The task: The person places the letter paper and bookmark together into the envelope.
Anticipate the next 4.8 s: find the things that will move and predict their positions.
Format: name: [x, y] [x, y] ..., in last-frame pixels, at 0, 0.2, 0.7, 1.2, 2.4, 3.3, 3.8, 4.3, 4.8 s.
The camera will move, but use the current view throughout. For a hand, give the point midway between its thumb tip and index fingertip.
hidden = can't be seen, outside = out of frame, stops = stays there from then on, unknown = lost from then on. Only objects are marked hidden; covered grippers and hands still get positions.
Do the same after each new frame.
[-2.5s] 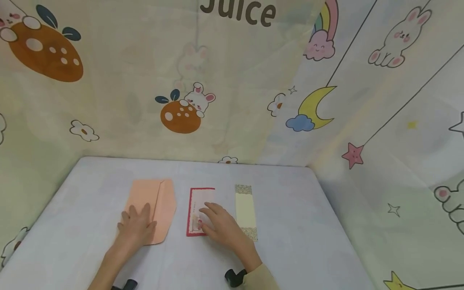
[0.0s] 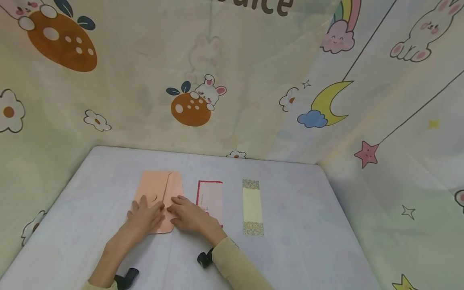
red-bordered letter paper: [210, 203] [210, 203] [210, 203] [210, 203] [210, 203] [210, 204] [206, 205] [205, 204] [200, 203]
left hand: [165, 214] [164, 219] [161, 225] stops
right hand: [170, 217] [171, 217] [170, 217] [190, 208] [210, 204] [218, 203] [218, 205] [217, 204] [212, 202]

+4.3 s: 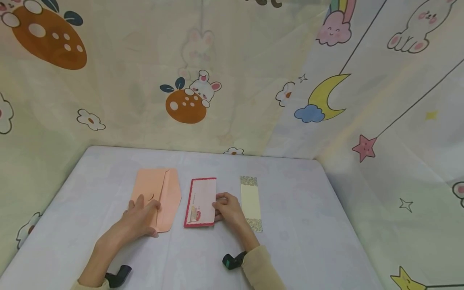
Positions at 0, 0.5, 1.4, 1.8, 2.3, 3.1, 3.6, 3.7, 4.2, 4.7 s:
red-bordered letter paper: [201, 202] [195, 201] [186, 198] [179, 198] [174, 198] [170, 198] [168, 199] stops
right hand: [215, 202] [209, 200] [199, 197] [192, 196] [187, 196] [181, 198] [178, 200] [178, 200] [175, 200] [172, 199]

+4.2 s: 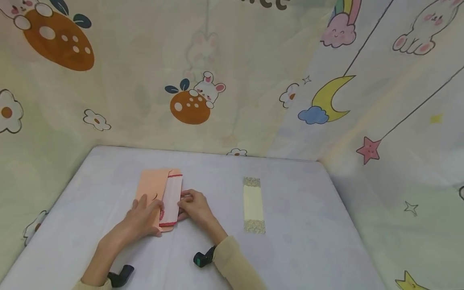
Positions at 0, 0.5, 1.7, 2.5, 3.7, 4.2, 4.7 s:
right hand: [179, 200] [175, 199] [168, 201] [165, 201] [180, 202] [210, 202] [238, 204]

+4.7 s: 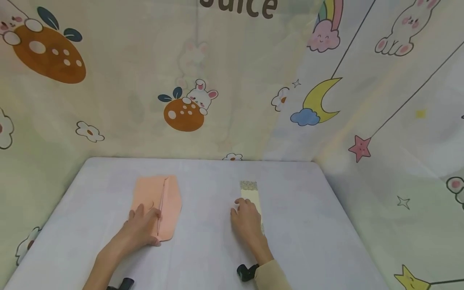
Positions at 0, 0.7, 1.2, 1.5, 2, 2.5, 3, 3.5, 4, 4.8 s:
cream bookmark with patterned ends: [250, 200] [250, 200] [250, 200] [251, 203] [251, 205] [250, 207] [251, 208] [246, 207] [241, 205] [229, 207]
right hand: [235, 208] [250, 209] [250, 211] [251, 213] [252, 217] [255, 213] [258, 207] [255, 207] [250, 206] [238, 208]

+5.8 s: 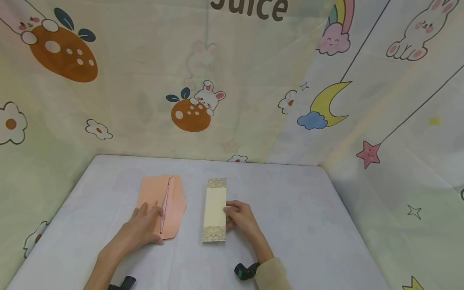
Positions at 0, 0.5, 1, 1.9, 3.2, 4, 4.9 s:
cream bookmark with patterned ends: [215, 209] [209, 209] [203, 209] [192, 206] [179, 205] [175, 205] [172, 206]
right hand: [226, 208] [219, 208] [213, 208] [200, 205] [187, 203] [183, 204] [178, 205]

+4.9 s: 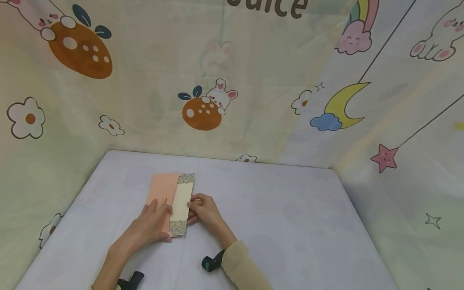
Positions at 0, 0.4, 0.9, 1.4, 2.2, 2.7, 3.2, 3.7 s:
right hand: [187, 204] [186, 204] [183, 204] [180, 204] [177, 204] stops

